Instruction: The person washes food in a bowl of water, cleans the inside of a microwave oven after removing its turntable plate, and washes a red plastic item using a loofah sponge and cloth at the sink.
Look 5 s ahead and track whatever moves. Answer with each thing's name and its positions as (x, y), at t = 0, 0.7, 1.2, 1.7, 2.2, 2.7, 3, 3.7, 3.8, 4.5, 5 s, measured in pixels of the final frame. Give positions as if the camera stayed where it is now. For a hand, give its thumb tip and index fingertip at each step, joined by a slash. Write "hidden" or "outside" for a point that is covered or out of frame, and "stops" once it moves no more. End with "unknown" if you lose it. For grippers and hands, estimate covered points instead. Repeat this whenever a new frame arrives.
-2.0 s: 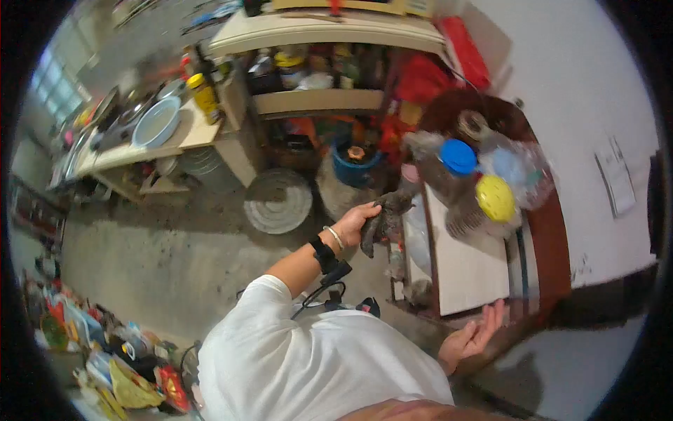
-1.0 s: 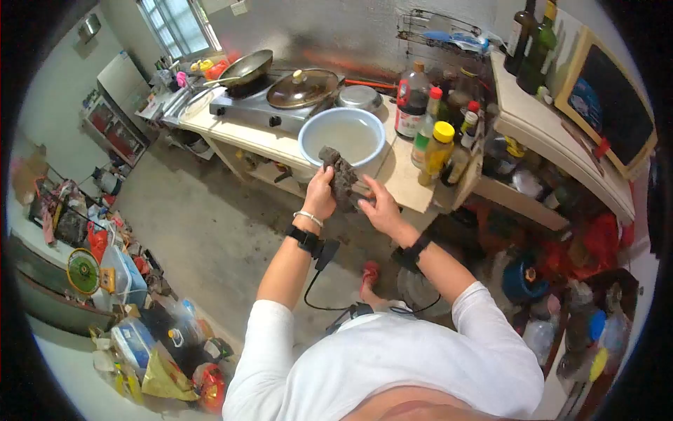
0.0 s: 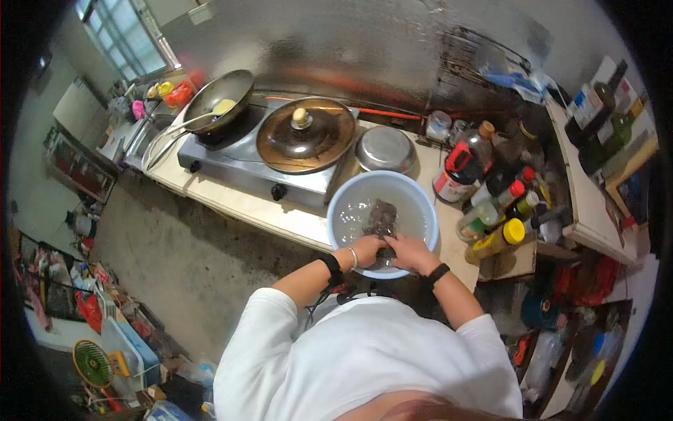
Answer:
dark grey cloth: (382, 226) (391, 243) (389, 239) (390, 237) (390, 237) (381, 234) stops
wooden spatula: (614, 221) (614, 221) (614, 221) (614, 221) (614, 221) (614, 221) (614, 221) (614, 221) (614, 221) (612, 218) (590, 213)
left hand: (372, 255)/(387, 247) (383, 243)/(390, 232) (381, 245)/(379, 234) (387, 252)/(387, 225) (388, 243)/(384, 237) (378, 245)/(374, 214) (379, 252)/(378, 227) (365, 236)/(373, 216) (366, 240)/(372, 221) (364, 230)/(363, 214) (367, 226)/(367, 212)
right hand: (396, 263)/(386, 238) (390, 240)/(389, 235) (394, 240)/(397, 234) (384, 240)/(385, 231) (393, 231)/(389, 229) (393, 238)/(396, 226) (385, 244)/(384, 230) (410, 251)/(407, 232) (422, 264)/(417, 241) (617, 230)/(615, 216) (600, 219)/(596, 208)

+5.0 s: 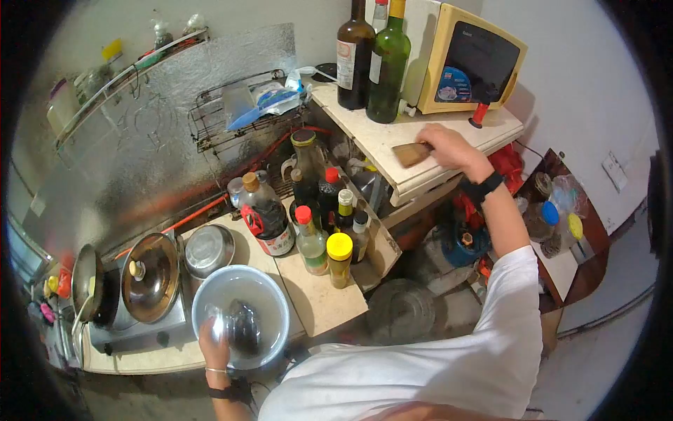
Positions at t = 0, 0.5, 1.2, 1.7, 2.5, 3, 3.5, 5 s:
wooden spatula: (421, 151) (406, 153) stops
small red plastic item with black base: (480, 115) (478, 114) (452, 109) (393, 129) hidden hidden hidden hidden
glass turntable plate: (81, 342) (81, 342) (81, 342) (81, 342) (81, 342) (81, 342) (80, 342) (64, 336)
cream turntable roller ring: (80, 340) (80, 340) (80, 340) (80, 340) (80, 340) (80, 340) (80, 340) (64, 349)
left hand: (223, 331)/(215, 320) (216, 338)/(207, 329) (214, 342)/(204, 332) (219, 340)/(209, 332) (133, 408)/(134, 406) (101, 378)/(99, 378) (88, 359)/(81, 353) (68, 353)/(71, 355)
right hand: (435, 148)/(421, 142) (486, 100)/(503, 94) (453, 94)/(459, 90) (386, 117)/(392, 105) (162, 366)/(159, 360) (127, 380)/(126, 375) (119, 374)/(121, 371) (64, 337)/(66, 339)

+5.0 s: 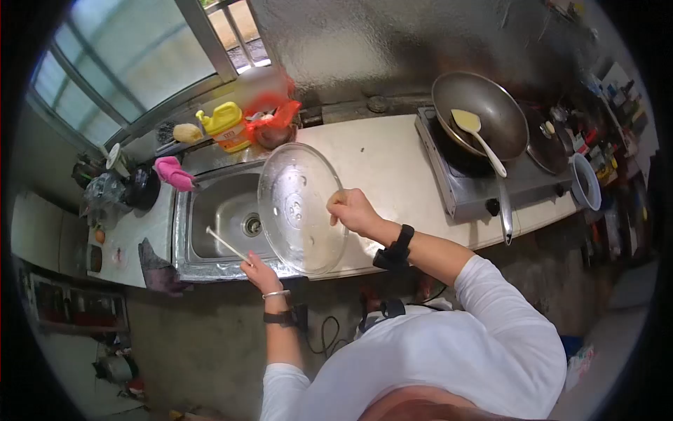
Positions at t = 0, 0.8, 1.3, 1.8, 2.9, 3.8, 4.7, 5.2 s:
glass turntable plate: (302, 208) (335, 288) (585, 315) (605, 298) (641, 246) (646, 206) (642, 184) (642, 172)
cream turntable roller ring: (229, 246) (352, 278) (497, 294) (612, 260) (645, 204) (637, 140) hidden hidden
cream microwave door: (635, 121) (635, 121) (635, 121) (635, 121) (635, 121) (628, 109) (641, 146) (645, 151)
left hand: (250, 253)/(253, 258) (282, 238)/(282, 228) (499, 301)/(491, 303) (604, 276)/(601, 277) (648, 206)/(647, 203) (641, 141)/(639, 136) (650, 177)/(650, 170) unknown
right hand: (329, 207)/(329, 212) (395, 303)/(402, 295) (578, 334)/(576, 327) (600, 325)/(600, 316) (640, 266)/(640, 261) (649, 223)/(648, 220) (647, 197)/(646, 193) (647, 184)/(646, 180)

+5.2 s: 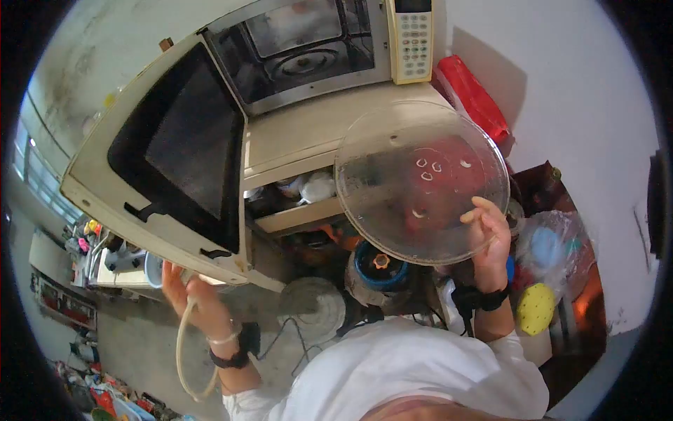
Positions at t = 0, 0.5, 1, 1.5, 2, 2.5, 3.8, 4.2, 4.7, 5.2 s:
glass turntable plate: (422, 182) (453, 169) (485, 161) (480, 158) (449, 136) (341, 111) (296, 63) stops
cream turntable roller ring: (196, 353) (337, 294) (325, 107) (301, 61) stops
left hand: (185, 277)/(180, 268) (342, 309)/(333, 313) (364, 132)/(355, 146) (321, 61)/(318, 60) (296, 57)/(290, 54) (299, 267)/(299, 263) (245, 259)/(211, 248) (251, 259)/(206, 243) (257, 260)/(208, 245) (254, 254)/(203, 245)
right hand: (489, 216)/(479, 199) (515, 198)/(501, 186) (531, 200)/(522, 185) (531, 201)/(521, 185) (518, 174)/(507, 159) (402, 112)/(393, 103) (330, 54)/(331, 55) (328, 55)/(339, 57) (323, 71)/(317, 68) (317, 79)/(317, 78)

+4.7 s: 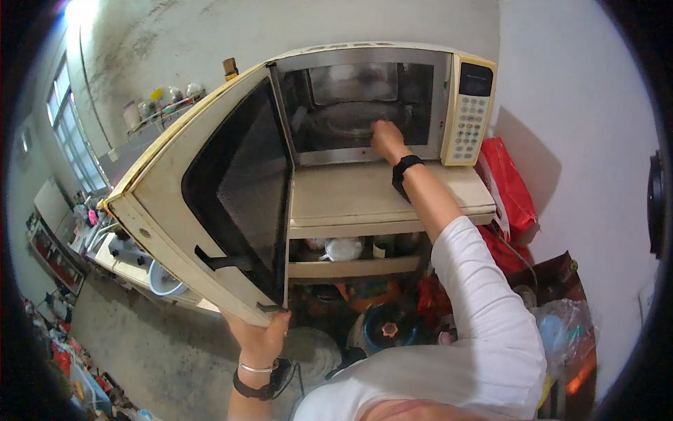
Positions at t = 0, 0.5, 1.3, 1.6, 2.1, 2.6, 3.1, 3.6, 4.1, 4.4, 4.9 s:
glass turntable plate: (352, 122) (355, 122) (345, 125) (345, 125) (354, 121) (355, 121) (352, 121) (347, 124) (350, 128) (344, 132) (345, 136)
cream microwave door: (219, 192) (219, 192) (230, 196) (226, 198) (221, 195) (215, 193) (212, 193) (209, 199) (259, 238) (254, 245) (250, 240)
left hand: (283, 315)/(235, 287) (281, 309)/(232, 288) (281, 311)/(230, 283) (280, 310)/(226, 281) (270, 307)/(232, 289) (269, 309)/(232, 291) (277, 313)/(238, 292) (272, 311)/(239, 293) (266, 301)/(219, 270) (244, 303)/(219, 283) (245, 300)/(211, 275)
right hand: (378, 138)/(372, 132) (371, 145)/(371, 143) (389, 131)/(386, 130) (391, 130)/(389, 130) (356, 143)/(353, 140) (375, 147)/(375, 139) (364, 139)/(367, 138) (378, 137)/(380, 135) (373, 119)/(374, 112) (369, 126)/(371, 118) (373, 141)/(377, 133)

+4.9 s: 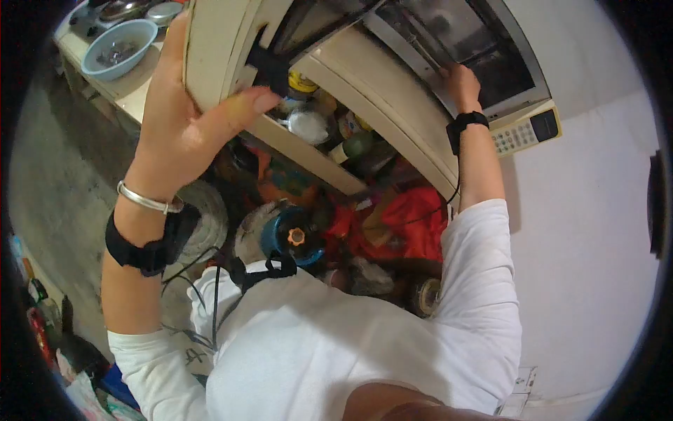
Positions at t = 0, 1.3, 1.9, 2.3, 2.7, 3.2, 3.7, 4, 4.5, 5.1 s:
glass turntable plate: (423, 44) (447, 49) stops
cream microwave door: (263, 42) outside stops
left hand: (255, 96)/(227, 23) (386, 176)/(401, 97) (425, 59)/(427, 30) (424, 47)/(419, 26) (418, 47)/(421, 24) (415, 42)/(414, 22) (411, 42)/(409, 23) (413, 42)/(410, 24) (414, 43)/(412, 22) (419, 54)/(415, 22)
right hand: (442, 71)/(448, 70) (458, 87)/(454, 85) (458, 91)/(455, 89) (456, 82)/(451, 80) (459, 86)/(454, 83) (443, 72)/(439, 69) (439, 72)/(441, 57) (444, 80)/(445, 69) (451, 77)/(450, 63) (445, 79)/(446, 64)

